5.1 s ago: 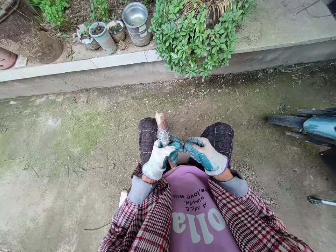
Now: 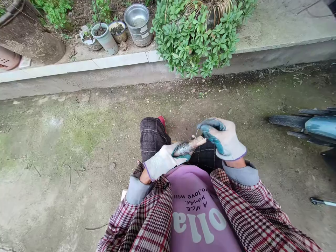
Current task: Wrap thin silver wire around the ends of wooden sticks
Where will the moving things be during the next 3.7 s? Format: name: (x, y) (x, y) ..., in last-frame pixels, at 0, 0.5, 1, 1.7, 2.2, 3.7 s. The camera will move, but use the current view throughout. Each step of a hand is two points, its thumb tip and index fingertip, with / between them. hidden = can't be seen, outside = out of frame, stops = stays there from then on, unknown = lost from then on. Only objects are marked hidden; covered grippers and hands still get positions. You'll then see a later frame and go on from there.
wooden stick wound with silver wire: (183, 149) (174, 149) (162, 135) (147, 140) (142, 151) (136, 145)
left hand: (189, 156)/(187, 153) (184, 160)/(185, 155) (162, 133)/(169, 130) (138, 135)/(157, 136) (133, 145)/(158, 159) (122, 141)/(148, 149)
right hand: (200, 128)/(200, 128) (211, 122)/(209, 123) (225, 120)/(223, 121) (230, 119)/(231, 121) (223, 124)/(229, 125) unknown

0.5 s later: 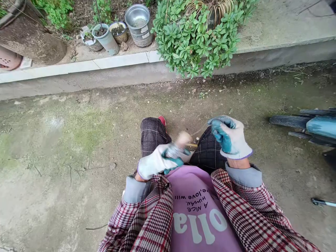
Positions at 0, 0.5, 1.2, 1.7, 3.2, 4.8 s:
wooden stick wound with silver wire: (175, 150) (162, 135) (148, 140) (143, 151) (137, 146) (139, 145)
left hand: (185, 160)/(186, 156) (163, 133)/(170, 131) (139, 135)/(158, 137) (134, 145)/(158, 160) (123, 141)/(149, 150) (141, 148)/(151, 151)
right hand: (212, 123)/(210, 123) (227, 121)/(224, 122) (232, 120)/(232, 122) (224, 125)/(230, 126) unknown

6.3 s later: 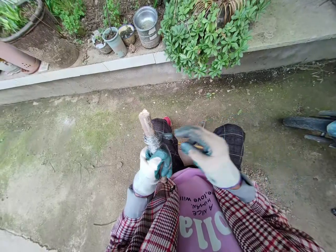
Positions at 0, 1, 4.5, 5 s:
wooden stick wound with silver wire: (153, 143) (154, 148) (180, 157) (174, 145)
left hand: (164, 154)/(158, 165) (160, 151)/(160, 165) (183, 166)/(183, 163) (182, 151)/(180, 145)
right hand: (183, 146)/(174, 137) (164, 146)/(162, 145) (190, 153)/(187, 155) (185, 153)/(182, 153)

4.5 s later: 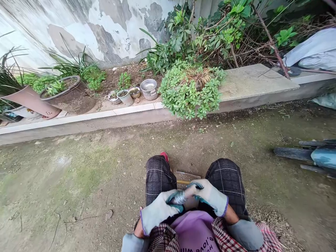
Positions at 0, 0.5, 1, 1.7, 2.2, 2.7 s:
wooden stick wound with silver wire: (180, 197) (173, 184) (170, 183) (167, 182) stops
left hand: (184, 209)/(184, 205) (181, 190)/(179, 183) (179, 189)/(174, 189) (179, 183)/(172, 188) stops
right hand: (190, 192)/(188, 195) (186, 192)/(182, 192) (188, 189)/(184, 187) (187, 189)/(183, 186) (186, 195)/(183, 191) (187, 195)/(183, 193)

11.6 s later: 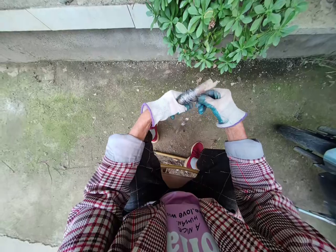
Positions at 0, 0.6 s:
wooden stick wound with silver wire: (187, 97) (182, 114)
left hand: (187, 107)/(185, 106) (173, 113)/(175, 115)
right hand: (195, 99)/(199, 101) (195, 106)/(198, 109)

